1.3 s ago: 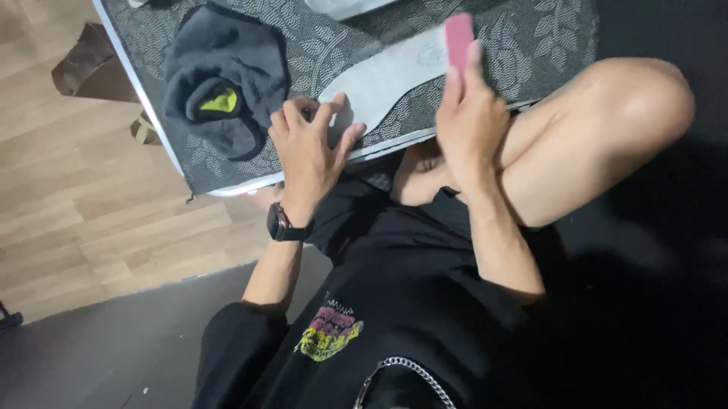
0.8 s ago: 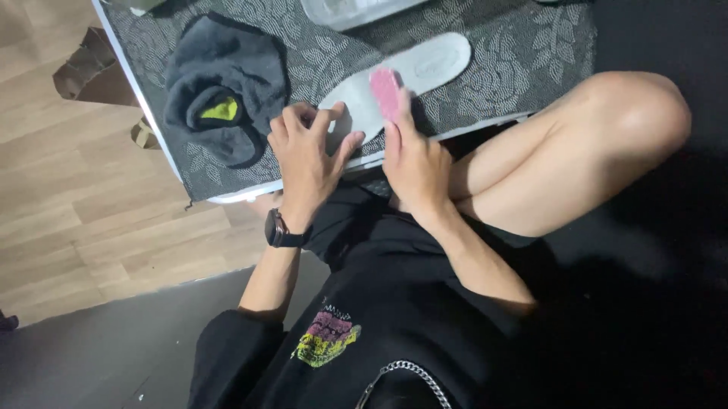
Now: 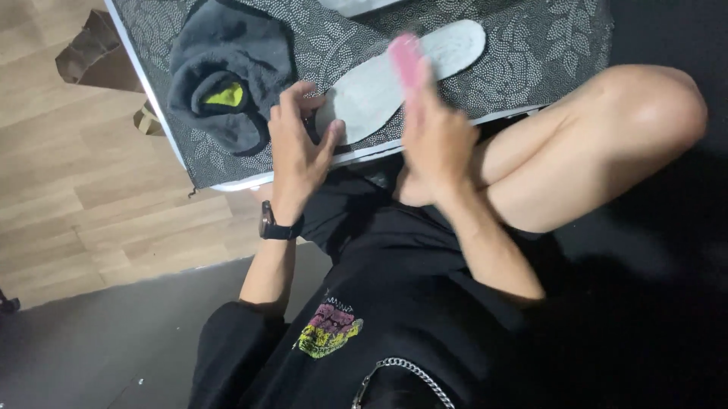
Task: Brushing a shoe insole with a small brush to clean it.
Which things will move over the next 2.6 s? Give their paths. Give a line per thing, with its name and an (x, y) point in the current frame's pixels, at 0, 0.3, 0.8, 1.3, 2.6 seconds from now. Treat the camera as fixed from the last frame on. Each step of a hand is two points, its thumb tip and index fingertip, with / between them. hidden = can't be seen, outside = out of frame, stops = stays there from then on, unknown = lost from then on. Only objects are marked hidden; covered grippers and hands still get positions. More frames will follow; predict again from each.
small pink brush: (409, 68) (418, 77) (375, 82) (350, 111) (349, 128)
left hand: (341, 124)/(316, 90) (339, 128)/(311, 85) (327, 131)/(297, 87) (328, 89)/(358, 76) (316, 142)/(364, 72)
right hand: (400, 108)/(408, 72) (410, 112)/(420, 73) (376, 116)/(381, 81) (355, 134)/(358, 110) (376, 138)/(375, 103)

